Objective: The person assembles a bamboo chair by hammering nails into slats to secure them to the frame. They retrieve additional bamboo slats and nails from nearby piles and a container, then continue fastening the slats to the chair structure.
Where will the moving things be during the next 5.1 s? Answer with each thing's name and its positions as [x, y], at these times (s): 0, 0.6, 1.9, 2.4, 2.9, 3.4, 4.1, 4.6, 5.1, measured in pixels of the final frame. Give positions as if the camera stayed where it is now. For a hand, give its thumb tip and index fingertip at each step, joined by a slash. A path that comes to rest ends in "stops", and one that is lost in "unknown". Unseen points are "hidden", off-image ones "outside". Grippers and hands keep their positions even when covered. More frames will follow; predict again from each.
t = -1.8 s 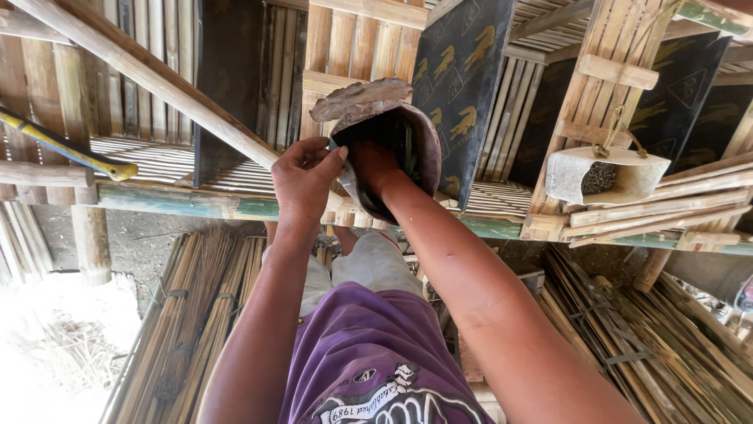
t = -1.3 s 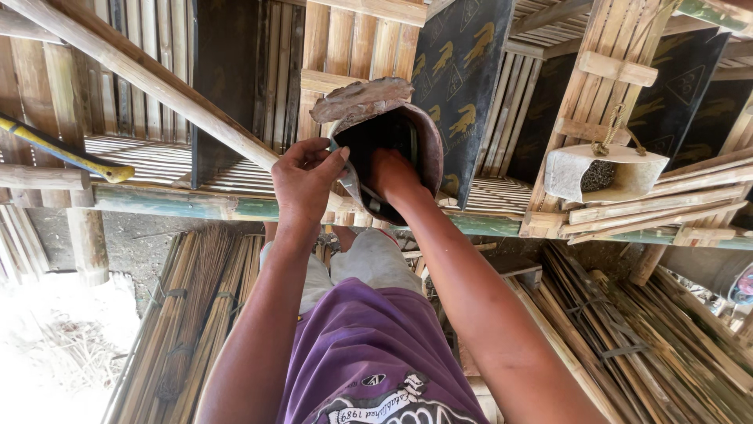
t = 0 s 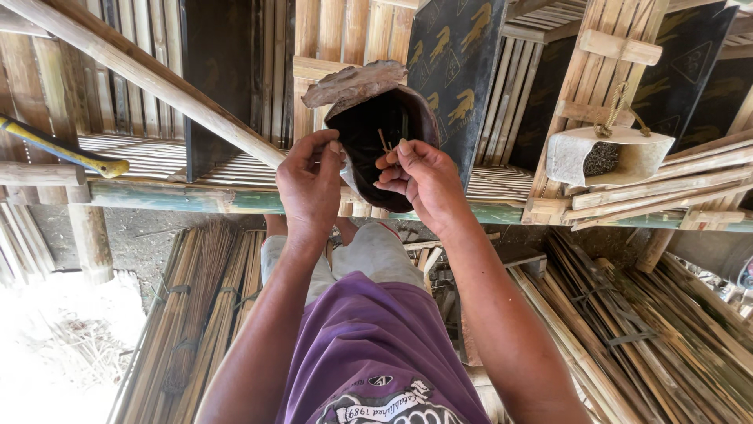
claw hammer with yellow and black handle: [35, 137] [35, 137] [35, 137] [35, 137] [35, 137] [35, 137] outside [11, 132] outside
long bamboo slat: [147, 73] [147, 73] [313, 31] outside [80, 19] [97, 13] [80, 17] [84, 14] outside
long bamboo slat: hidden hidden [314, 70] [373, 6] [353, 4] stops
small metal nail: [382, 141] [344, 155] [136, 145] [155, 147] [113, 115] [116, 170] hidden hidden hidden
left hand: [334, 144]/[337, 134] [336, 162]/[334, 150] [153, 143]/[159, 137] [168, 144]/[174, 139] [106, 107]/[118, 100] [115, 161]/[116, 159] outside [24, 130]/[26, 124] outside
right hand: [403, 143]/[392, 156] [343, 140]/[347, 159] [309, 67]/[332, 58] [347, 25]/[375, 24] [106, 43]/[111, 36] [101, 18]/[100, 12] [90, 24]/[90, 21] [107, 15]/[139, 16] outside

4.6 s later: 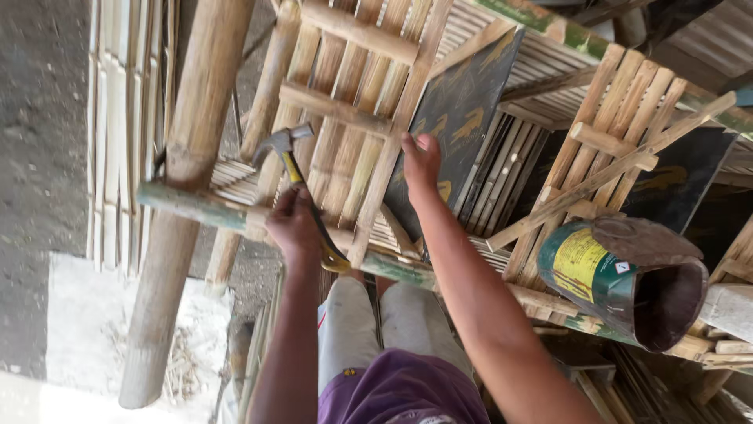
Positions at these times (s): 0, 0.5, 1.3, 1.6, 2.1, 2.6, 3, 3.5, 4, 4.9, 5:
claw hammer with yellow and black handle: [302, 192] [483, 74] [485, 7] outside outside outside outside outside outside outside [480, 10]
long bamboo slat: [400, 124] [413, 102] [417, 79] [414, 78] outside [402, 113] [400, 111] [401, 115] [405, 112] stops
left hand: [302, 189]/[303, 184] [415, 34]/[416, 29] outside outside outside [437, 42]/[432, 11] [437, 46]/[433, 10] [437, 45]/[434, 10] [437, 45]/[434, 13] [440, 37]/[440, 2] [440, 32]/[442, 1]
right hand: [404, 122]/[417, 123] [453, 130]/[455, 129] [476, 61]/[476, 78] [488, 54]/[484, 71] outside outside outside outside [478, 39]/[481, 58] [498, 38]/[494, 32] [478, 38]/[479, 49]

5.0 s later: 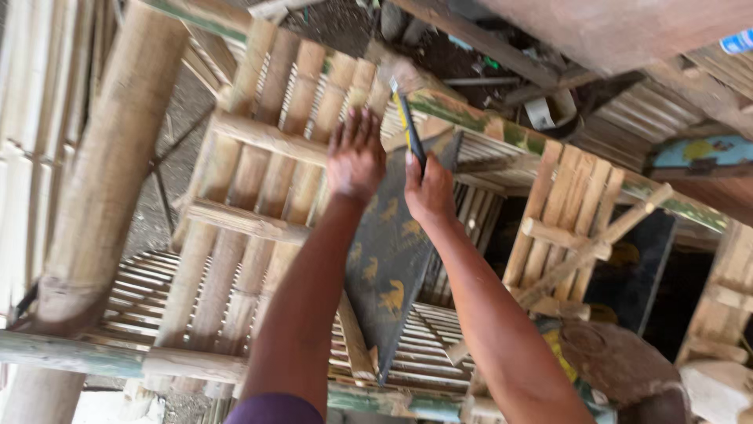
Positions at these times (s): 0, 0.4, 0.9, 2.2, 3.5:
claw hammer with yellow and black handle: [411, 130] [480, 255] outside outside outside
long bamboo slat: [346, 218] [342, 241] [366, 229] stops
left hand: [379, 134]/[377, 105] [397, 160]/[390, 132] [553, 393]/[564, 388] [505, 313]/[497, 307] [577, 385]/[571, 368]
right hand: [415, 148]/[418, 154] [464, 290]/[447, 307] outside outside outside

